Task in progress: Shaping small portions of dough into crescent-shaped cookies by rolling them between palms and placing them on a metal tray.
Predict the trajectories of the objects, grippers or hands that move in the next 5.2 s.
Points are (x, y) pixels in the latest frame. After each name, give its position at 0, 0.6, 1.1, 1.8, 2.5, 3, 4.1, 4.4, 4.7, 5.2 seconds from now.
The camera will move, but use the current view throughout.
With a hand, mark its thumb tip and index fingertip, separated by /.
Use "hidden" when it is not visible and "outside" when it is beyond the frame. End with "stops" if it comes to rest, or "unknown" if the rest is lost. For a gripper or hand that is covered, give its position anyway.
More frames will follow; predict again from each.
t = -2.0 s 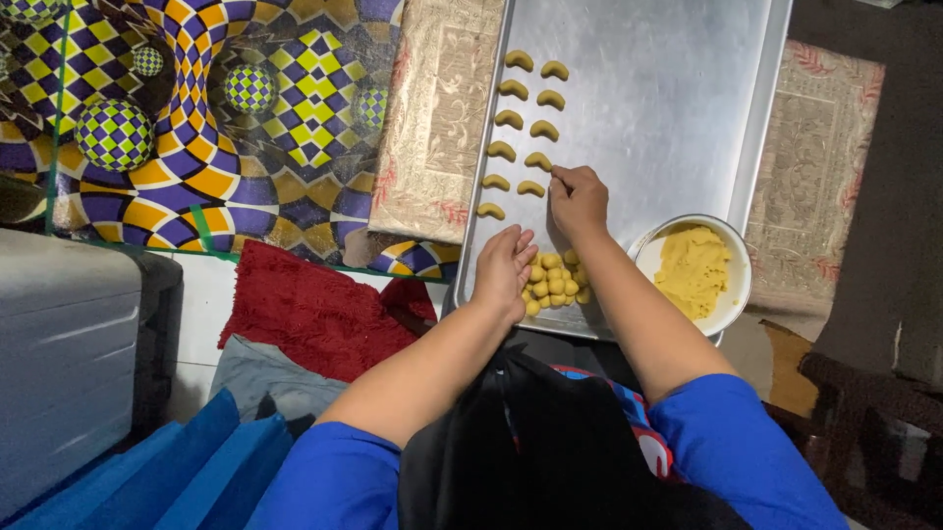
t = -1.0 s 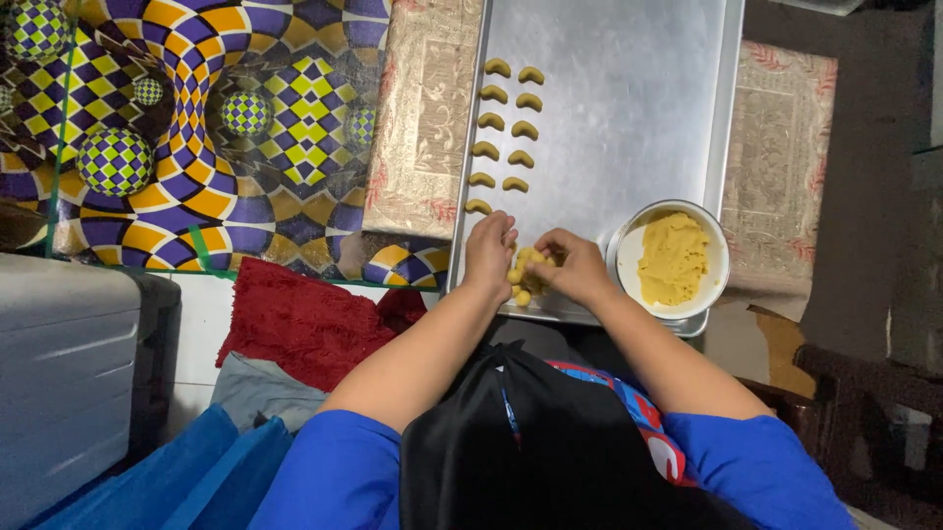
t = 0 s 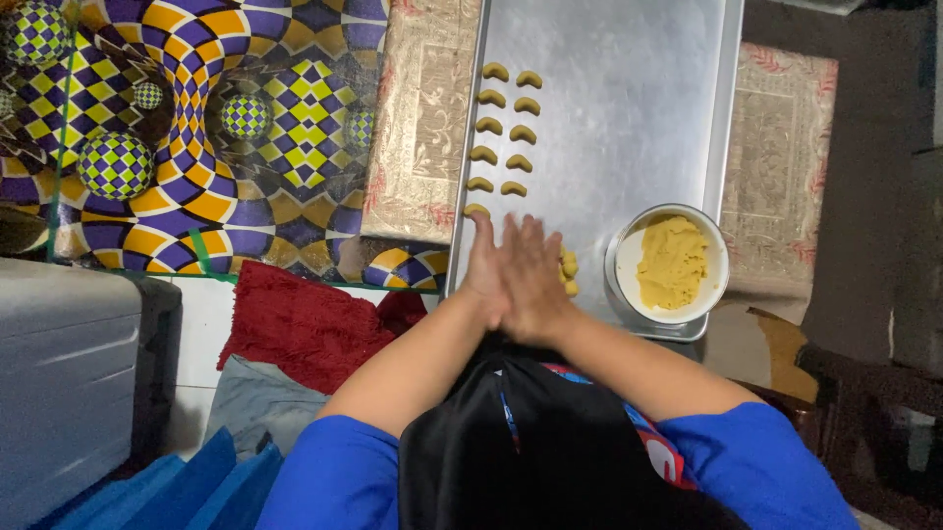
left hand: (473, 213)/(535, 211) (487, 208)/(560, 211) (499, 218)/(557, 227) (469, 200)/(543, 204) (477, 207)/(537, 206) (472, 209)/(541, 209) (470, 206)/(538, 216) (473, 207)/(533, 214) (486, 214)/(549, 226) (481, 210)/(550, 225)
right hand: (480, 316)/(508, 222) (517, 238)/(555, 180) (499, 252)/(545, 187) (501, 286)/(532, 205) (497, 287)/(528, 211) (483, 307)/(510, 223) (511, 254)/(547, 189) (487, 294)/(509, 216) (505, 251)/(531, 191) (497, 277)/(515, 209)

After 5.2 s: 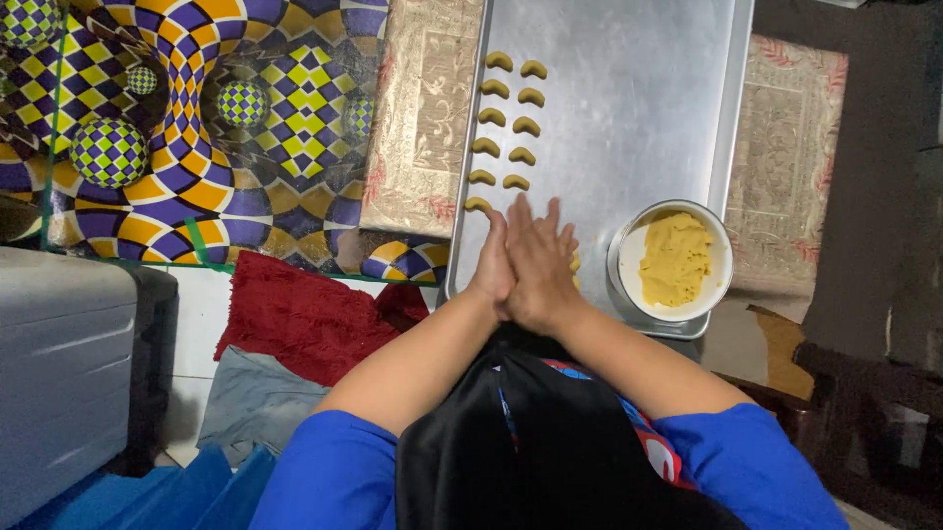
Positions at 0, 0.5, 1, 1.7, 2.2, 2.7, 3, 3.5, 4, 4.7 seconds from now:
small yellow dough piece: hidden hidden hidden (524, 271) (522, 271) (521, 270) (524, 264) (528, 255) (532, 262) (522, 250)
left hand: (483, 207)/(553, 223) (493, 202)/(550, 204) (475, 212)/(531, 202) (479, 196)/(548, 183) (479, 207)/(542, 187) (479, 205)/(538, 192) (480, 213)/(527, 206) (468, 202)/(527, 209) (527, 207)/(530, 205) (497, 201)/(511, 204)
right hand: (498, 275)/(518, 206) (500, 280)/(528, 210) (500, 296)/(535, 206) (513, 292)/(545, 193) (506, 311)/(535, 205) (508, 279)/(539, 196) (512, 246)/(553, 184) (519, 270)/(535, 226) (527, 270)/(528, 254) (525, 253)/(522, 239)

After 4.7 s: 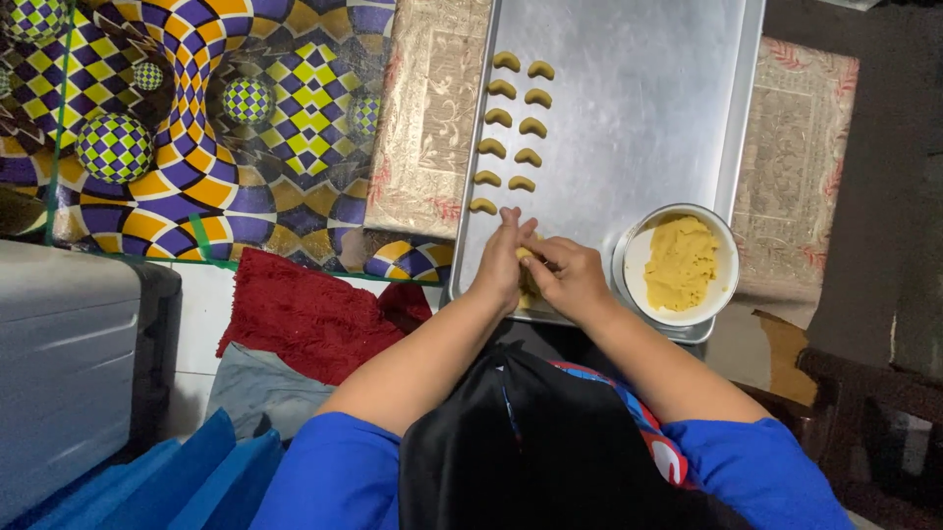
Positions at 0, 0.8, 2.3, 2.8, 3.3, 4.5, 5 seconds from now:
small yellow dough piece: (523, 253) (517, 210) (506, 218) stops
left hand: (499, 204)/(513, 207) (464, 205)/(476, 220) (465, 206)/(478, 218) (502, 224)/(545, 235) (490, 250)/(526, 236) (488, 222)/(551, 227) (502, 222)/(560, 230)
right hand: (527, 256)/(523, 242) (521, 224)/(525, 206) (518, 259)/(516, 246) (520, 268)/(517, 230) (512, 251)/(551, 189) (527, 240)/(565, 192) (506, 266)/(550, 198)

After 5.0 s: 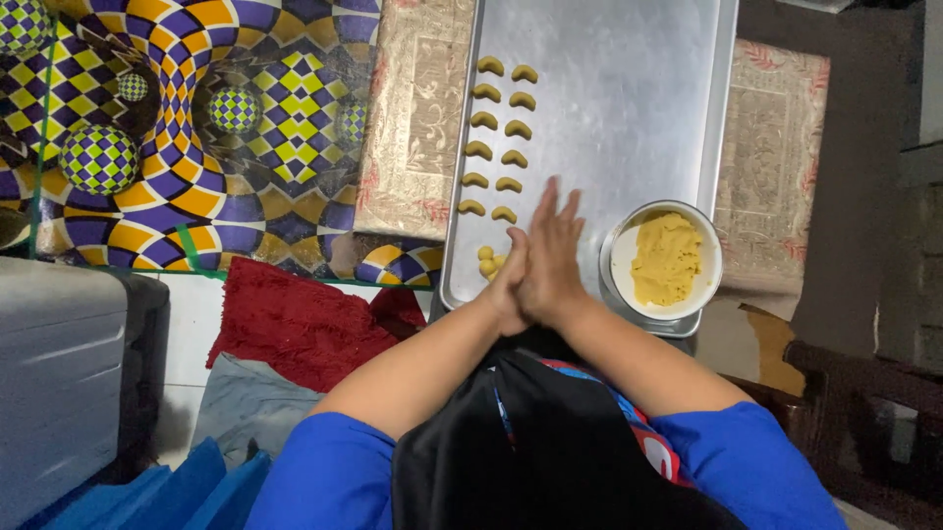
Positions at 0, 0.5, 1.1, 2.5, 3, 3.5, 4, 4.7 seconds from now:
left hand: (503, 216)/(559, 224) (490, 212)/(546, 199) (475, 197)/(553, 201) (486, 211)/(555, 225) (485, 211)/(556, 217) (490, 219)/(556, 234) (494, 215)/(542, 230) (471, 200)/(540, 210)
right hand: (507, 260)/(549, 192) (500, 284)/(542, 205) (514, 274)/(540, 206) (524, 251)/(554, 192) (519, 238)/(557, 183) (524, 239)/(558, 182) (507, 255)/(552, 189) (499, 293)/(532, 215)

